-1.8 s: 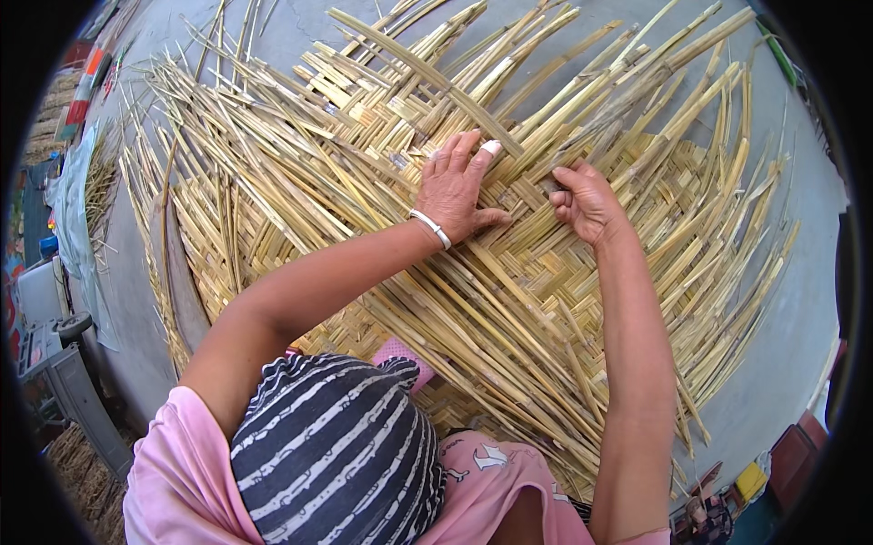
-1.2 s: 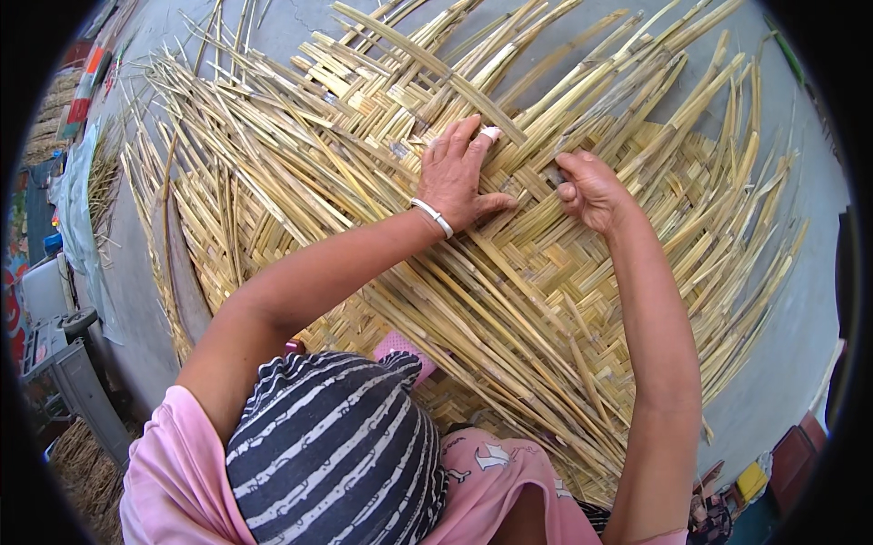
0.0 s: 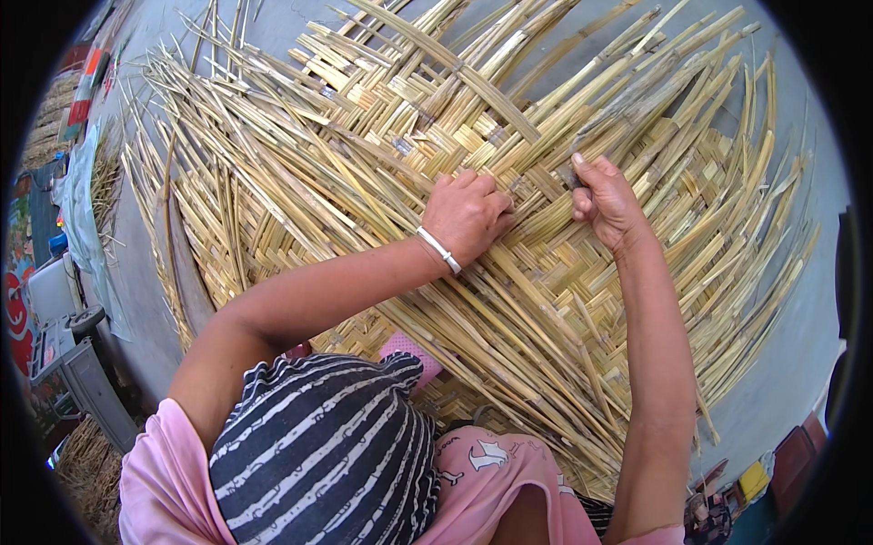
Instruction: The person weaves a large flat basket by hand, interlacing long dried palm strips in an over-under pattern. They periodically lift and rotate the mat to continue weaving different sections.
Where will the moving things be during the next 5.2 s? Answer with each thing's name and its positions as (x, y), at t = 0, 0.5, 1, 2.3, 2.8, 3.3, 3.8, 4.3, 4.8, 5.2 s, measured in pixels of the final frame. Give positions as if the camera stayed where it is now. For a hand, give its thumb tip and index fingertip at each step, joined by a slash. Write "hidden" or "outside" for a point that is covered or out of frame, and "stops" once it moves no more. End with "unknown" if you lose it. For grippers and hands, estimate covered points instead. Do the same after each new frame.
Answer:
short broad palm strip: (453, 63) (453, 63) (453, 63) (453, 63) (453, 63) (453, 63) (436, 60) (429, 47) (412, 51) (401, 52)
bunch of dried palm strips: (648, 84) (650, 82) (650, 81) (647, 85) (651, 86) (637, 87) (643, 108) (643, 108) (643, 108) hidden
left hand: (508, 221)/(505, 211) (506, 213)/(501, 210) (508, 216)/(501, 211) (508, 208)/(497, 201) (509, 201)/(490, 193) (505, 213)/(490, 195) (484, 85)/(467, 83) (453, 42)/(441, 48) (477, 78)/(475, 76) (421, 52)/(435, 58)
right hand: (574, 154)/(578, 167) (572, 152)/(573, 167) (567, 153)/(578, 162) (568, 155)/(568, 162) (567, 154)/(565, 164) (561, 160)/(565, 170) (566, 180)/(569, 169) (569, 184)/(564, 175) (568, 188)/(563, 179) (517, 140)/(526, 121)

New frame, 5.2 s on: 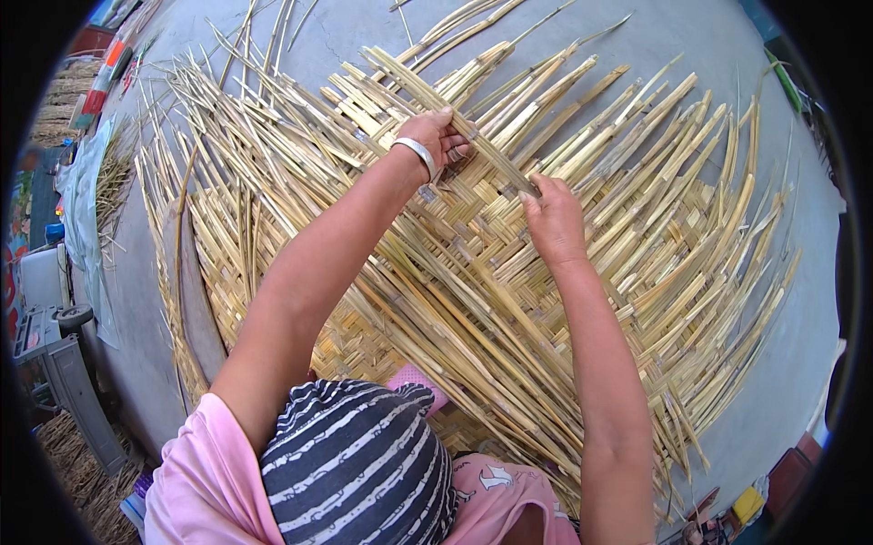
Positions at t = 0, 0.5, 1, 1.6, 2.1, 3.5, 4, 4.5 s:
short broad palm strip: (450, 114) (512, 79) (594, 96) (591, 116) (436, 59) (444, 63) (447, 48) (444, 43)
left hand: (446, 107)/(458, 115) (521, 119)/(513, 128) (526, 167)/(515, 147) (551, 146)/(546, 136) (479, 93)/(481, 83) (456, 99)/(458, 96) (474, 125)/(467, 116) (485, 124)/(477, 115)
right hand: (526, 195)/(534, 178) (524, 174)/(534, 185) (542, 179)/(551, 192) (538, 180)/(543, 185) (528, 184)/(534, 183) (472, 129)/(484, 135) stops

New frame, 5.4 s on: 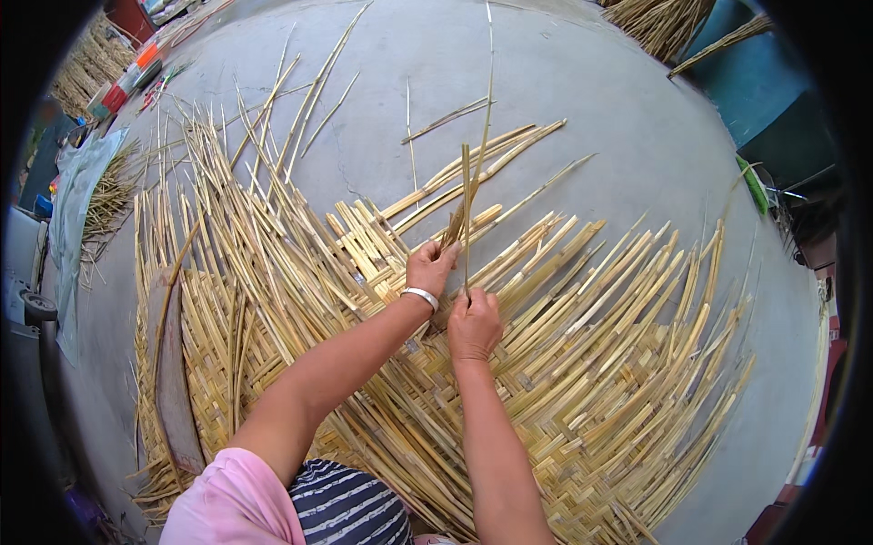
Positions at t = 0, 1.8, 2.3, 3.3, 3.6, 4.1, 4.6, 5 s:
short broad palm strip: (467, 211) (408, 227) (393, 231) (401, 228) (413, 241) stops
long thin-tipped palm strip: (483, 143) (546, 194) (564, 224) (586, 276) (579, 398) (524, 209) (539, 230) hidden
left hand: (459, 244)/(456, 252) (439, 267)/(423, 251) (435, 277)/(421, 260) (430, 275)/(418, 256) (436, 286)/(451, 271) (461, 280)/(458, 273) (468, 278)/(468, 261) (455, 295)/(457, 276)
right hand: (463, 292)/(470, 298) (457, 278)/(464, 277) (475, 264)/(473, 281) (463, 305)/(451, 298) (470, 305)/(463, 290) (463, 313)/(457, 293) (459, 320)/(455, 300) (462, 379)/(465, 349)

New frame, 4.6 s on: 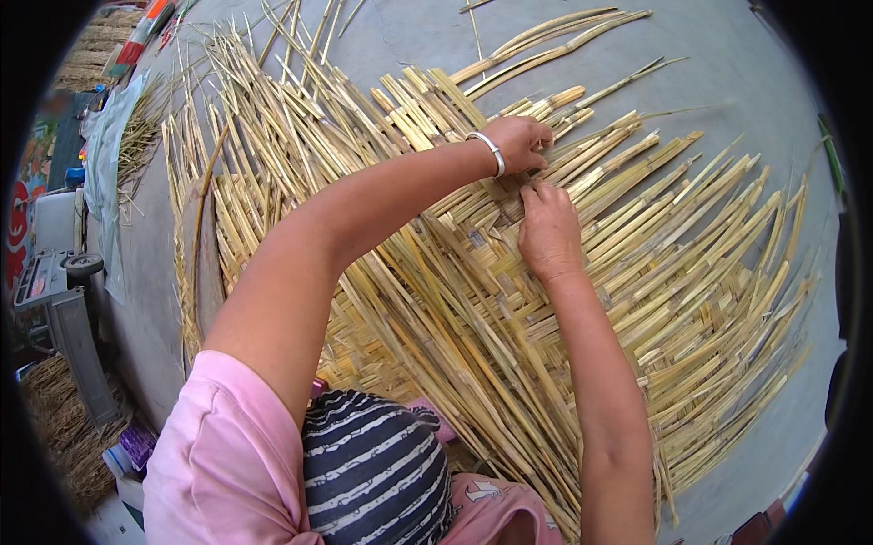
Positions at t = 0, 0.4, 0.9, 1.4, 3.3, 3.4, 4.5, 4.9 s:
long tapered palm strip: hidden hidden hidden (546, 382) (637, 424) (637, 417) (674, 428) (687, 428)
left hand: (543, 165)/(543, 145) (528, 184)/(531, 160) (499, 212)/(518, 181) (501, 378)/(515, 373) (578, 346)/(573, 328) (577, 336)/(572, 319) (471, 176)/(458, 173) (496, 188)/(486, 186)
right hand: (531, 214)/(527, 190) (529, 287)/(537, 251) (548, 410)/(565, 390) (572, 442)/(587, 429) (645, 434)/(641, 418) (650, 438)/(646, 427) (697, 469)/(698, 465) (717, 502)/(717, 496)

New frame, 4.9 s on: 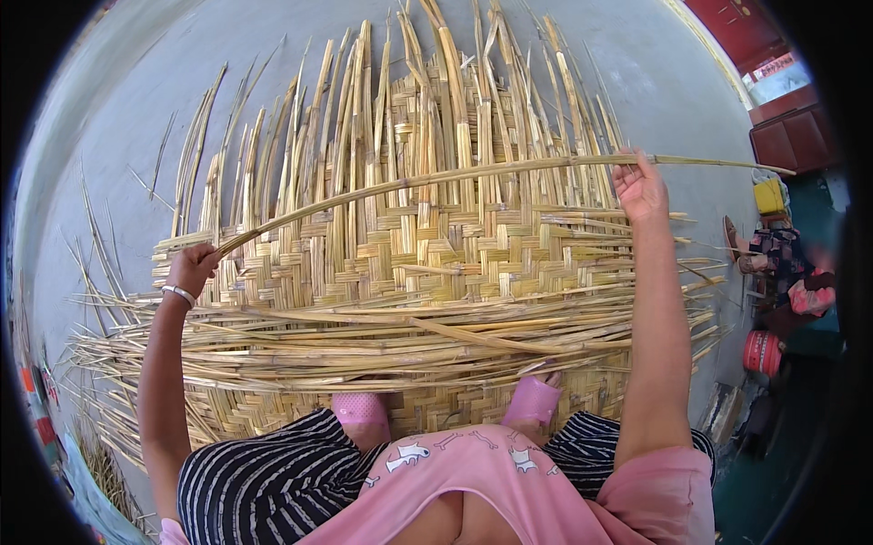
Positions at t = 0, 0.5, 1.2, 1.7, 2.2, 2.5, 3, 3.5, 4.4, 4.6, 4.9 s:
long tapered palm strip: (471, 172) (498, 124) (618, 196) (525, 195) (478, 160) (482, 168) (489, 177) (486, 177) (473, 166) (479, 167) (478, 185)
left hand: (220, 254)/(220, 259) (269, 214)/(265, 213) (428, 199)/(416, 192) (424, 199)/(416, 189) (437, 182)/(431, 171) (457, 164)/(433, 159) (457, 157)/(450, 153) (432, 119)/(430, 116) (403, 147)/(395, 134) (407, 149)/(389, 153) (387, 190)/(372, 191)
right hand: (637, 152)/(632, 151) (669, 115)/(658, 111) (634, 168)/(629, 173) (516, 183)/(516, 199) (480, 164)/(479, 169) (487, 161)/(476, 165) (484, 168)/(488, 158) (479, 176)/(471, 175) (484, 167)/(492, 171) (492, 165)/(502, 170) (488, 181)/(493, 182)

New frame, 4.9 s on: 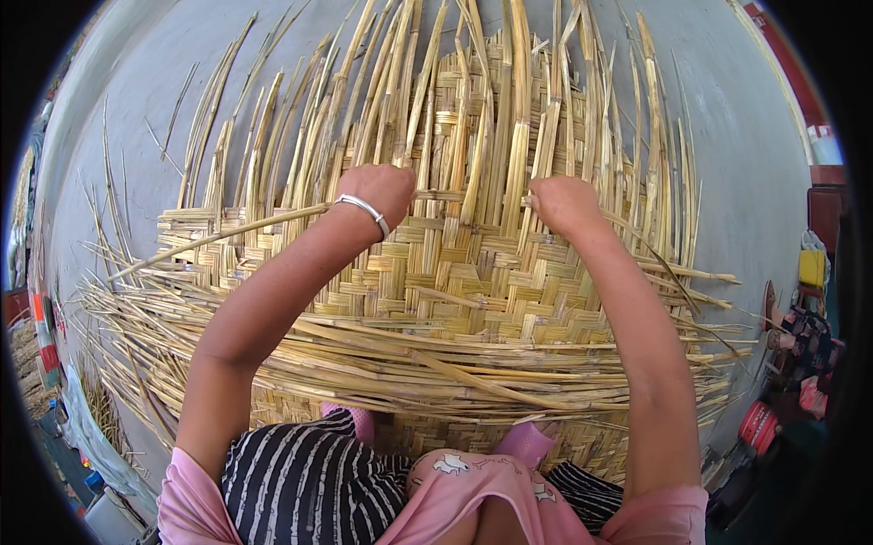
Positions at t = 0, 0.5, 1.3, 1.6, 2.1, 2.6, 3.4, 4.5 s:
long tapered palm strip: (522, 202) (513, 217) (506, 209) (522, 212) (513, 225) (512, 224) (500, 220) (500, 220)
left hand: (411, 192)/(393, 189) (437, 200)/(412, 198) (430, 197)/(409, 197) (447, 195)/(423, 196) (444, 214)/(425, 209) (538, 239)/(537, 224) (535, 212)/(523, 215) (538, 215)/(526, 215)
right hand: (536, 199)/(541, 200) (534, 216)/(531, 218) (518, 207)/(529, 210) (547, 212)/(558, 217) (530, 223)/(546, 229) (583, 237)/(590, 236) (562, 166)/(571, 169) (558, 195)/(564, 196)

